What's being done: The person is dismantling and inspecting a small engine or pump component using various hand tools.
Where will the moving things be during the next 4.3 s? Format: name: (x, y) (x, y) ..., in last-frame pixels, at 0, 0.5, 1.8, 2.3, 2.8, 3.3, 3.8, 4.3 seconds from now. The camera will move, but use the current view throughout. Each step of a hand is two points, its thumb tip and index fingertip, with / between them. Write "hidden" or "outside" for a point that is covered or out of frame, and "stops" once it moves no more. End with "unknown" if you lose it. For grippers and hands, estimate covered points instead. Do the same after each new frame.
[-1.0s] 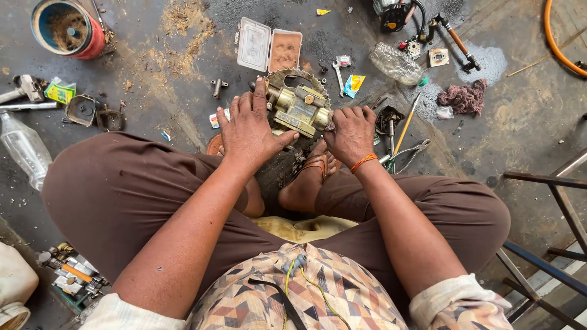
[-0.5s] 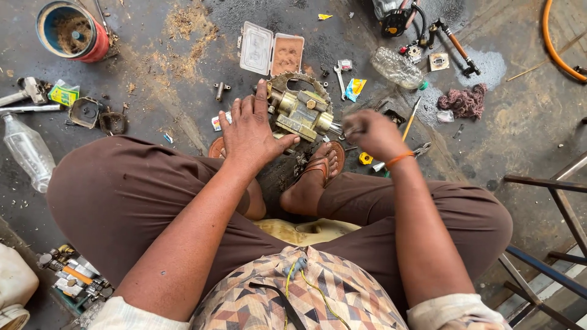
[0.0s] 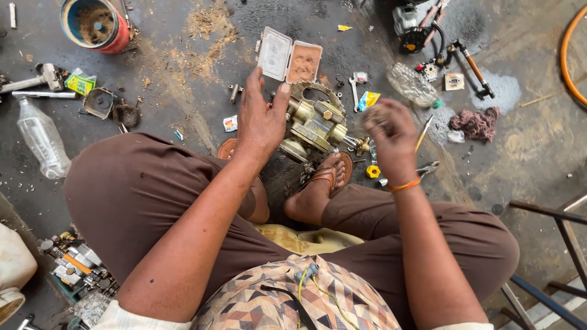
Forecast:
brass-colored metal pump assembly: (316, 126) (310, 119) hidden (313, 141) stops
small dirty wad of rag: (377, 120) hidden hidden (359, 173) stops
left hand: (284, 90)/(254, 69) (280, 77)/(255, 55) (309, 107)/(340, 98) (359, 118)/(377, 97) (352, 302)/(384, 246) (346, 281)/(371, 225) (349, 263)/(360, 207) (293, 136)/(250, 133)
right hand: (376, 117)/(384, 106) (336, 129)/(335, 122) (379, 159)/(386, 158) (327, 212)/(347, 210) (255, 200)/(272, 186) (344, 205)/(339, 177) (324, 204)/(321, 185) (381, 146)/(373, 146)

